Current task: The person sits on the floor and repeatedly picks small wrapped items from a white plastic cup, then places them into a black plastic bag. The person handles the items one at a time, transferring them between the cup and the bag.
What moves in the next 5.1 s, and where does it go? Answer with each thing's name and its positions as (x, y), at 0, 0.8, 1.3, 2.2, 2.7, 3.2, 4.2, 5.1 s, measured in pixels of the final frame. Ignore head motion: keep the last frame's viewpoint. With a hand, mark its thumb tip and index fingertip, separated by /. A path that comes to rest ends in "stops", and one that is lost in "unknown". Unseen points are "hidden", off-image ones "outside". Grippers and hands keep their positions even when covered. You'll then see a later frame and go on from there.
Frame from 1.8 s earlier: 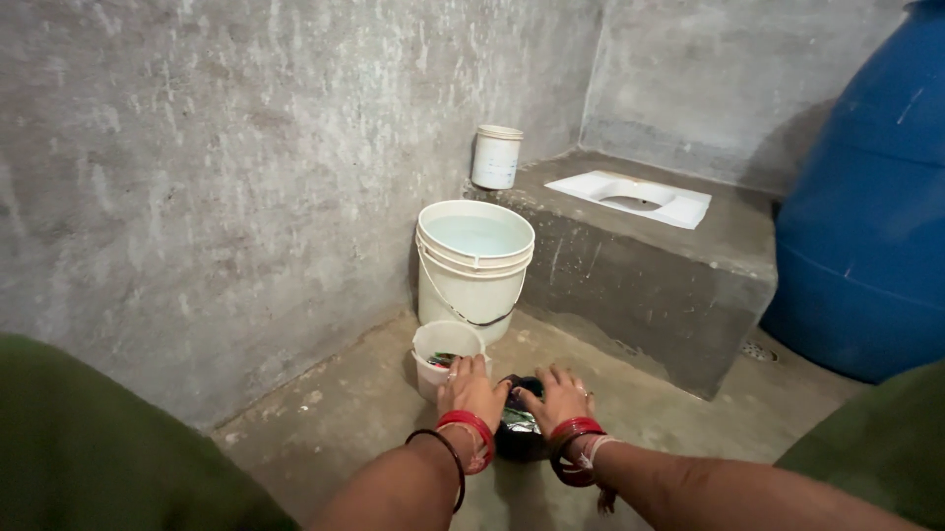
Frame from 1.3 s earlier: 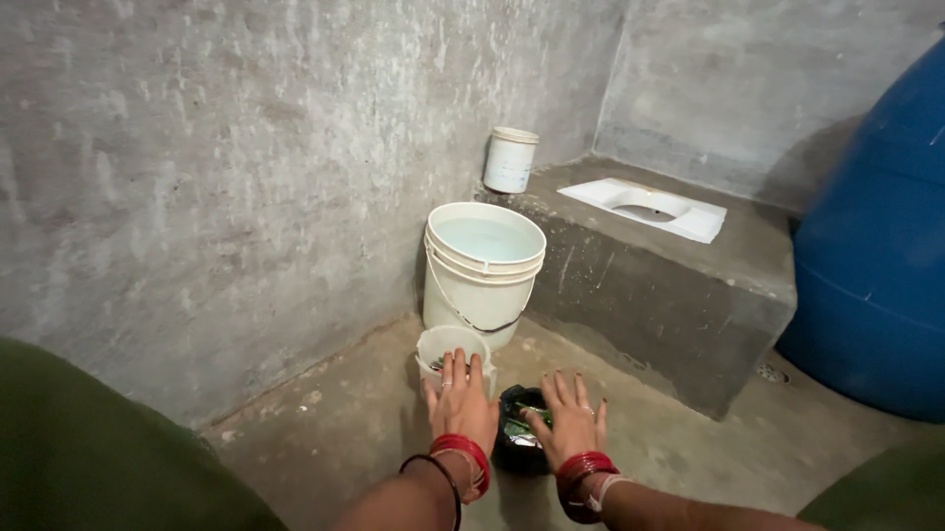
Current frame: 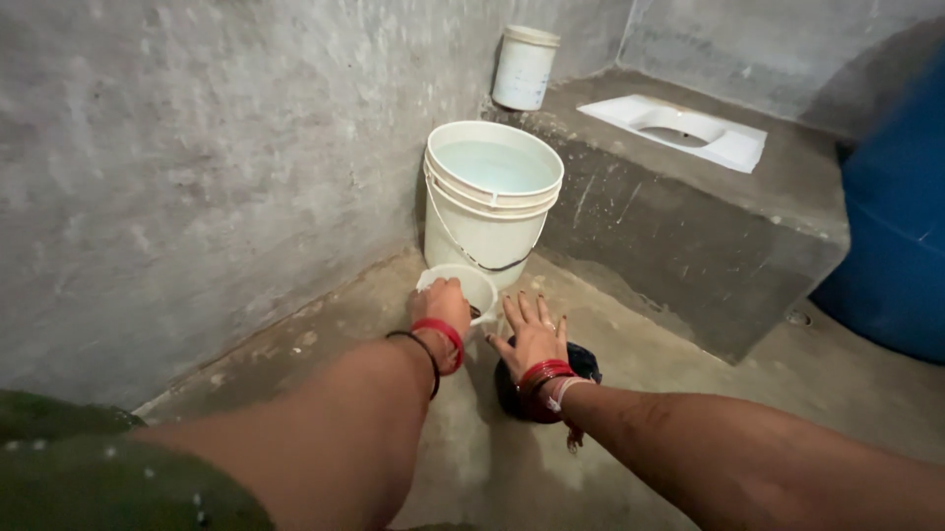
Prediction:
bright green and silver sachet: hidden hidden hidden (462, 311) (470, 303) (469, 302) (500, 324) (526, 345)
left hand: (457, 299)/(455, 293) (478, 315)/(473, 313) (480, 314)/(477, 327) (449, 283)/(447, 287) (452, 284)/(453, 290) (436, 294)/(442, 303) (475, 331)/(475, 321) (502, 360)/(503, 348)
right hand: (489, 340)/(506, 295) (484, 340)/(495, 303) (484, 346)/(496, 305) (478, 339)/(497, 297) (488, 323)/(508, 295) (501, 342)/(497, 326) (517, 345)/(521, 344) (543, 370)/(550, 369)

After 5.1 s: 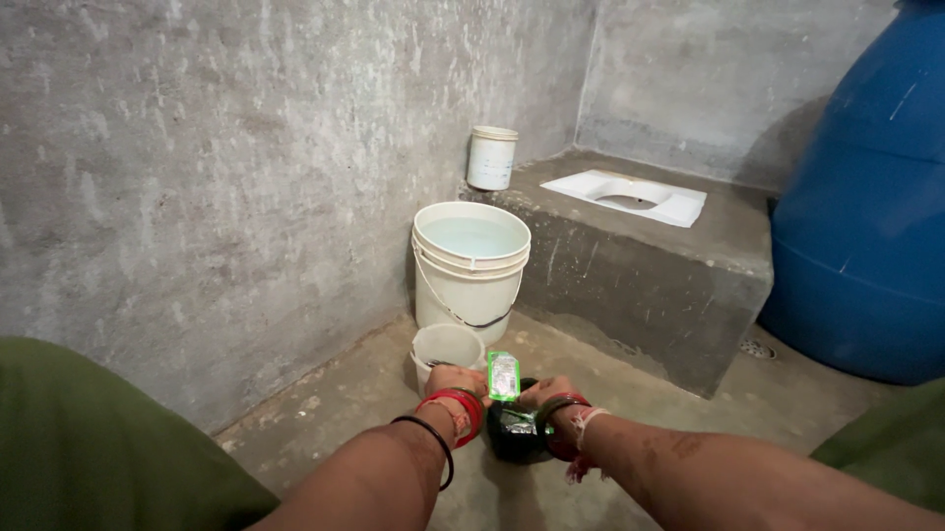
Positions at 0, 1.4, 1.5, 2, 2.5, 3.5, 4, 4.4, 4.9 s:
bright green and silver sachet: (503, 376) (529, 395) (530, 396) (538, 400) (537, 403) (537, 387) stops
left hand: (484, 388)/(485, 379) (515, 411)/(515, 395) (513, 416)/(514, 397) (524, 432)/(525, 405) (519, 433)/(522, 406) (518, 408)/(521, 402) (519, 409)/(520, 403) (521, 402)/(522, 396) (515, 393)/(520, 395)
right hand: (522, 400)/(529, 400) (541, 420)/(546, 419) (542, 420)/(548, 423) (538, 434)/(559, 440) (544, 429)/(560, 436) (552, 414)/(555, 415) (563, 420)/(576, 413) (571, 415)/(597, 396) (587, 413)/(602, 437)

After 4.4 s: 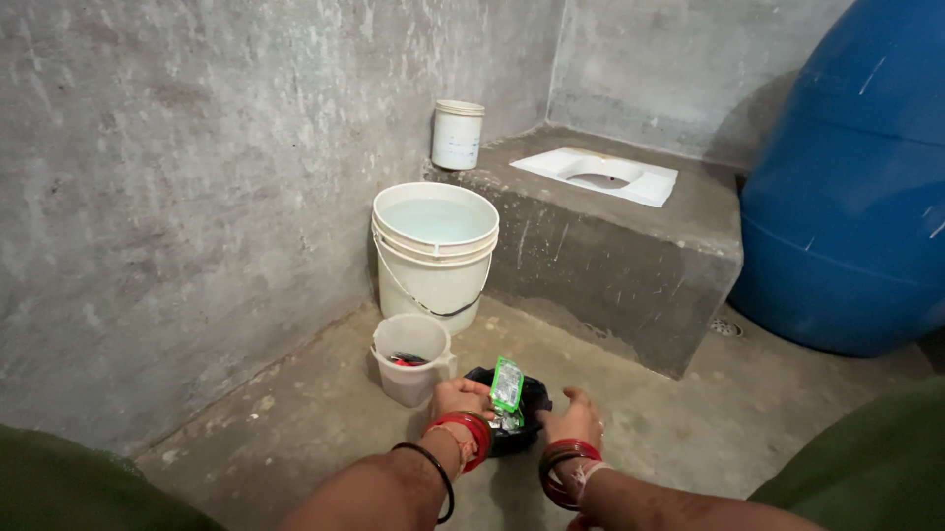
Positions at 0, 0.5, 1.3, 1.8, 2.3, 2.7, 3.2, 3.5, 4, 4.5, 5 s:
left hand: (487, 402)/(488, 396) (480, 392)/(486, 393) (486, 387)/(485, 390) (497, 386)/(497, 390) (493, 405)/(494, 402) (490, 404)/(493, 398) (485, 400)/(485, 391) (480, 405)/(484, 395) (472, 398)/(473, 386) (466, 400)/(470, 377) (457, 397)/(461, 374)
right hand: (541, 414)/(570, 391) (559, 408)/(576, 432) (530, 421)/(533, 441) (532, 419)/(537, 429) (532, 418)/(538, 428) (539, 413)/(550, 422) (531, 403)/(552, 380) (520, 406)/(544, 377) (519, 412)/(540, 376) (516, 412)/(539, 372) (495, 407)/(515, 371)

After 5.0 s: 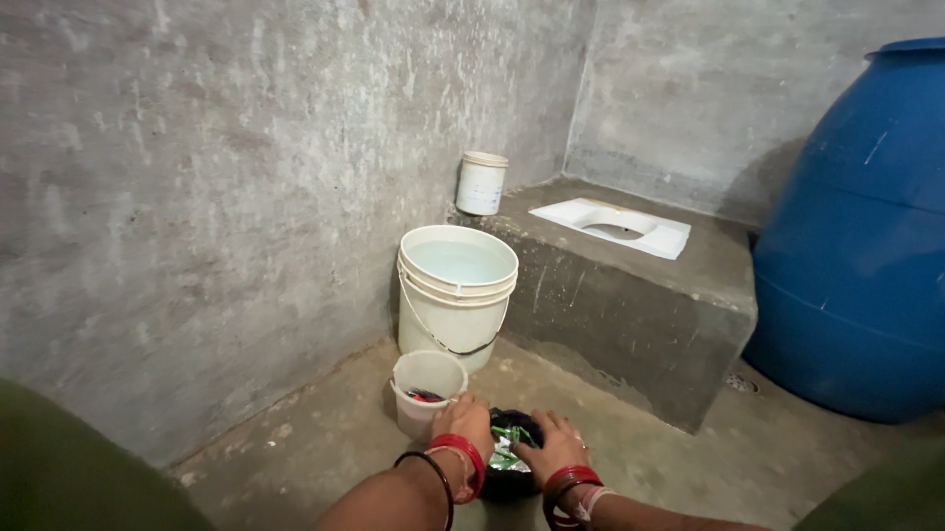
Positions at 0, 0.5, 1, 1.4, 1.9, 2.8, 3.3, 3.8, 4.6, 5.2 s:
left hand: (480, 435)/(484, 412) (478, 408)/(479, 391) (467, 393)/(463, 380) (440, 388)/(437, 379) (444, 393)/(443, 394) (444, 384)/(444, 394) (448, 384)/(446, 383) (445, 388)/(441, 382) (431, 365)/(429, 365) (424, 355)/(425, 362)
right hand: (516, 448)/(536, 413) (508, 418)/(526, 390) (490, 403)/(506, 375) (471, 410)/(480, 378) (463, 418)/(472, 383) (462, 422)/(469, 383) (462, 421)/(469, 382) (463, 422)/(470, 383) (460, 406)/(471, 373) (471, 393)/(484, 378)

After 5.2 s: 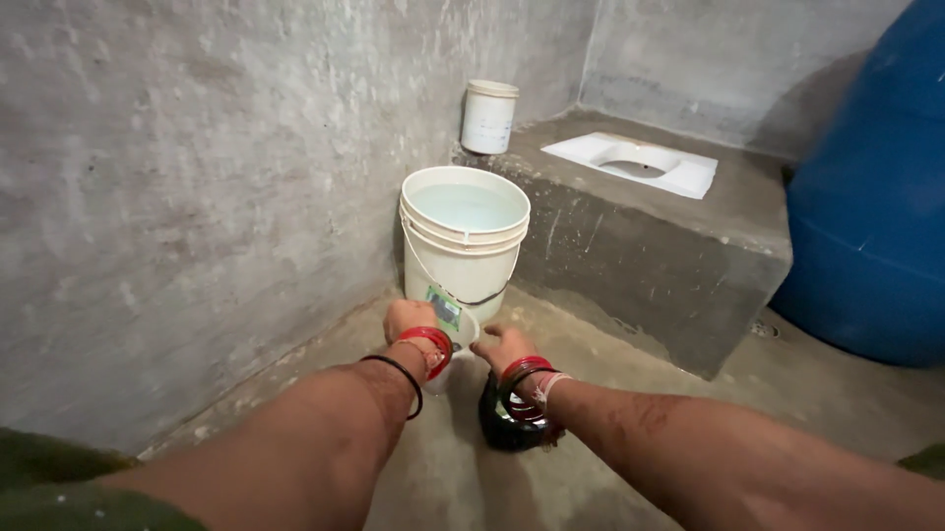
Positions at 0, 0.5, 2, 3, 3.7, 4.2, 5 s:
pale green printed sachet: (443, 307) (455, 316) (526, 344) (536, 360) (537, 361) (550, 366) (533, 392)
left hand: (422, 306)/(424, 313) (434, 314)/(437, 319) (487, 344)/(504, 339) (505, 366)/(513, 352) (502, 355)/(511, 351) (510, 360)/(523, 355) (523, 396)/(523, 392)
right hand: (474, 346)/(489, 329) (489, 337)/(505, 327) (547, 354)/(543, 367) (561, 383)/(556, 373) (567, 371)/(562, 373) (577, 381)/(572, 378) (575, 399)/(580, 398)

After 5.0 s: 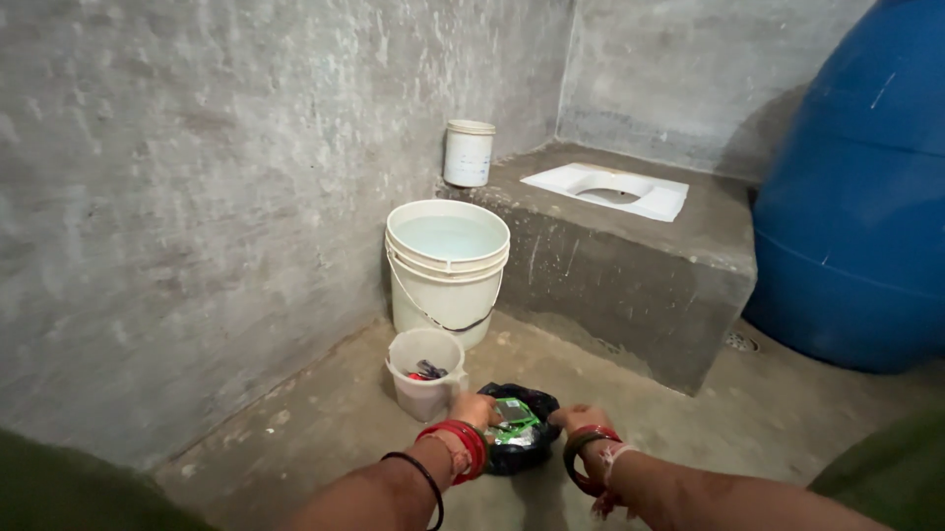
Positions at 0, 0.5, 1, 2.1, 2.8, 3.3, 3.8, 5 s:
left hand: (504, 417)/(505, 413) (518, 417)/(514, 409) (521, 410)/(512, 409) (515, 400)/(519, 399) (493, 405)/(500, 378) (477, 382)/(467, 336) (443, 367)/(435, 332) (412, 379)/(409, 367)
right hand: (553, 417)/(560, 417) (554, 418)/(556, 419) (552, 409)/(551, 412) (553, 405)/(555, 406) (510, 404)/(511, 369) (485, 378)/(499, 342) (458, 374)/(470, 343) (439, 402)/(441, 364)

